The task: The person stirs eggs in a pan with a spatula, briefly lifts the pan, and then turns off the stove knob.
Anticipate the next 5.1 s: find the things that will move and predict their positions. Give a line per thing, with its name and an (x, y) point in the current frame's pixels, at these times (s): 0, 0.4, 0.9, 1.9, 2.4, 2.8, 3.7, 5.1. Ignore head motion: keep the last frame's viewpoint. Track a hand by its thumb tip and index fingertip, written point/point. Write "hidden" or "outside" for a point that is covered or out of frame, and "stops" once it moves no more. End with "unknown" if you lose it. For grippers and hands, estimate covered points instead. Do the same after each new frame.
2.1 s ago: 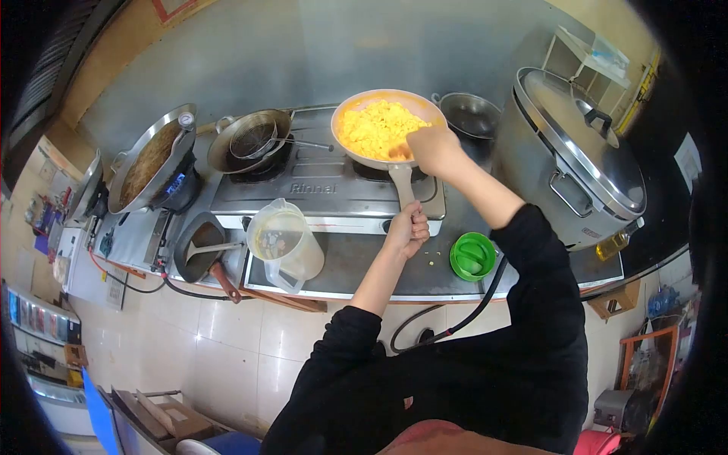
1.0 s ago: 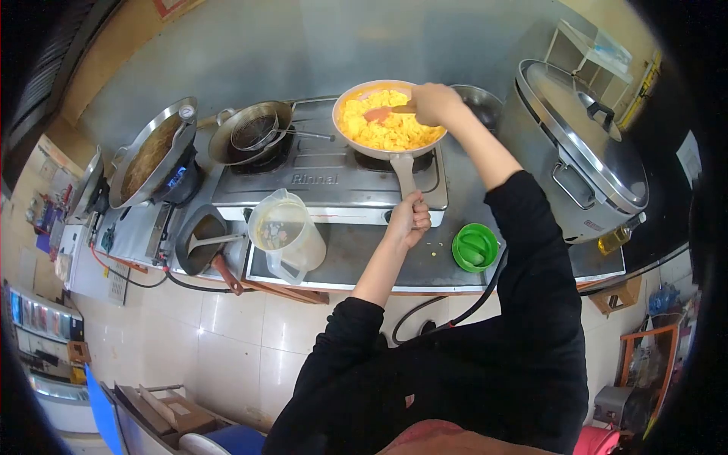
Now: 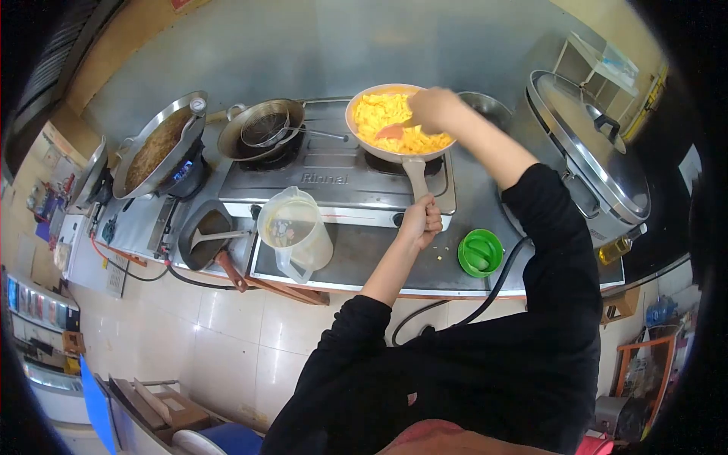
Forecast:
pink spatula with wooden handle: (400, 127) (394, 121) (415, 91) (400, 115) (394, 119) (394, 124) (408, 139) (426, 140)
right hand: (422, 127)/(423, 117) (413, 131)/(407, 128) (452, 88)/(443, 82) (427, 118)/(420, 112) (414, 116)/(413, 113) (407, 134)/(408, 132) (418, 144)/(426, 134) (442, 160)/(431, 146)

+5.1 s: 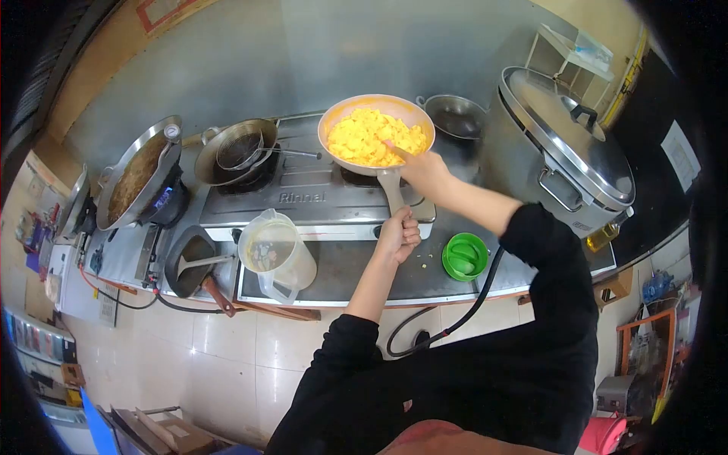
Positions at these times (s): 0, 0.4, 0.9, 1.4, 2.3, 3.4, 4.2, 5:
pink spatula with wooden handle: (398, 151) (407, 144) (404, 153) (418, 145) (403, 124) (362, 134) (376, 152) (362, 137)
right hand: (416, 169)/(404, 157) (429, 145)/(429, 142) (432, 153)/(427, 146) (437, 134)/(435, 128) (415, 126)/(436, 112) (374, 137)/(377, 128) (397, 161)/(392, 158) (380, 138)/(389, 131)

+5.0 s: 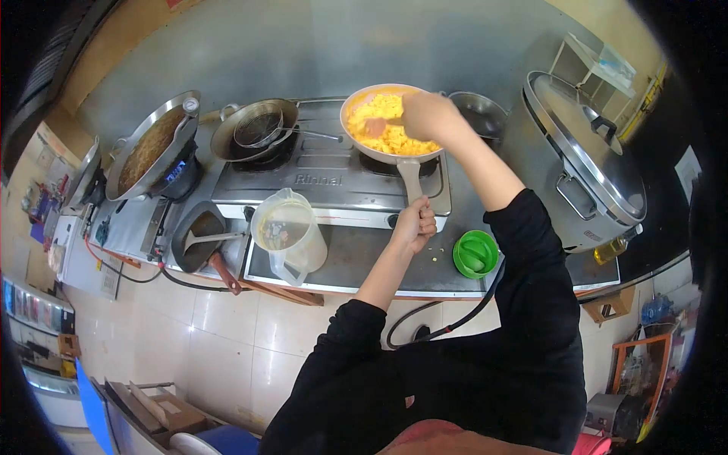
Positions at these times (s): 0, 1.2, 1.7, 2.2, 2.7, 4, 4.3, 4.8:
pink spatula with wooden handle: (388, 123) (404, 94) (400, 125) (388, 112) (386, 110) (424, 116) (428, 134) (422, 114)
right hand: (406, 126)/(415, 120) (425, 93)/(422, 84) (421, 136)/(415, 134) (420, 119)/(413, 114) (409, 112)/(410, 109) (438, 127)/(429, 116) (450, 159)/(438, 144) (455, 113)/(447, 110)

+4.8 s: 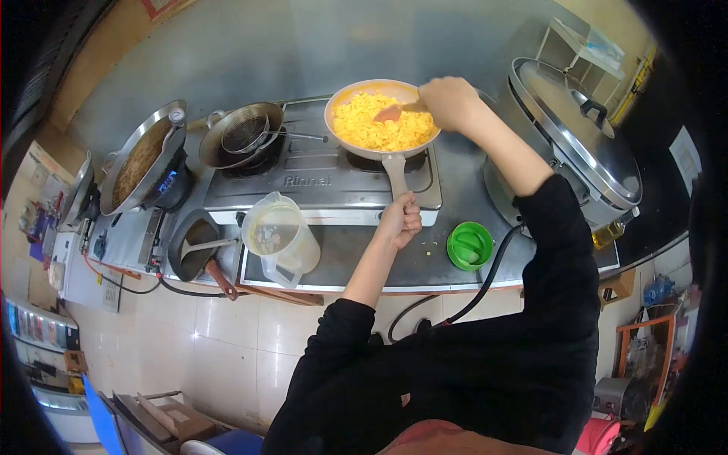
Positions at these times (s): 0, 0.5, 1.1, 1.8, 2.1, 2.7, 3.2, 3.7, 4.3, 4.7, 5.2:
pink spatula with wooden handle: (403, 109) (410, 113) (398, 126) (407, 133) (416, 114) (432, 98) (417, 104) (405, 135) (390, 128) (416, 135) (422, 115)
right hand: (436, 105)/(428, 103) (432, 106)/(432, 99) (423, 119)/(423, 114) (428, 141)/(427, 140) (439, 115)/(437, 104) (440, 97)/(464, 90) (421, 112)/(427, 117) (426, 162)/(425, 156) (406, 137)/(407, 131) (437, 129)/(435, 125) (445, 112)/(443, 105)

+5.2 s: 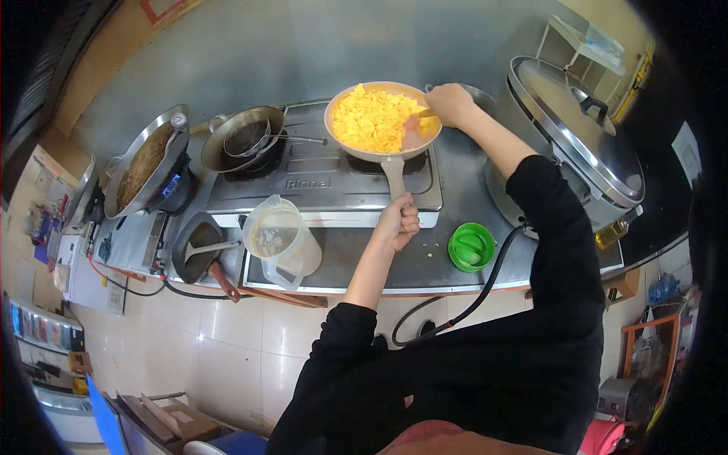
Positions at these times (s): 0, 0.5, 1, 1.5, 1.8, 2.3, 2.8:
pink spatula with wooden handle: (420, 116) (420, 106) (371, 124) (386, 121) (380, 143) (361, 112) (372, 118)
right hand: (443, 113)/(440, 106) (437, 106)/(438, 101) (392, 133)/(386, 129) (408, 119)/(405, 114) (402, 149)/(397, 140) (389, 119)/(389, 114) (396, 113)/(392, 107)

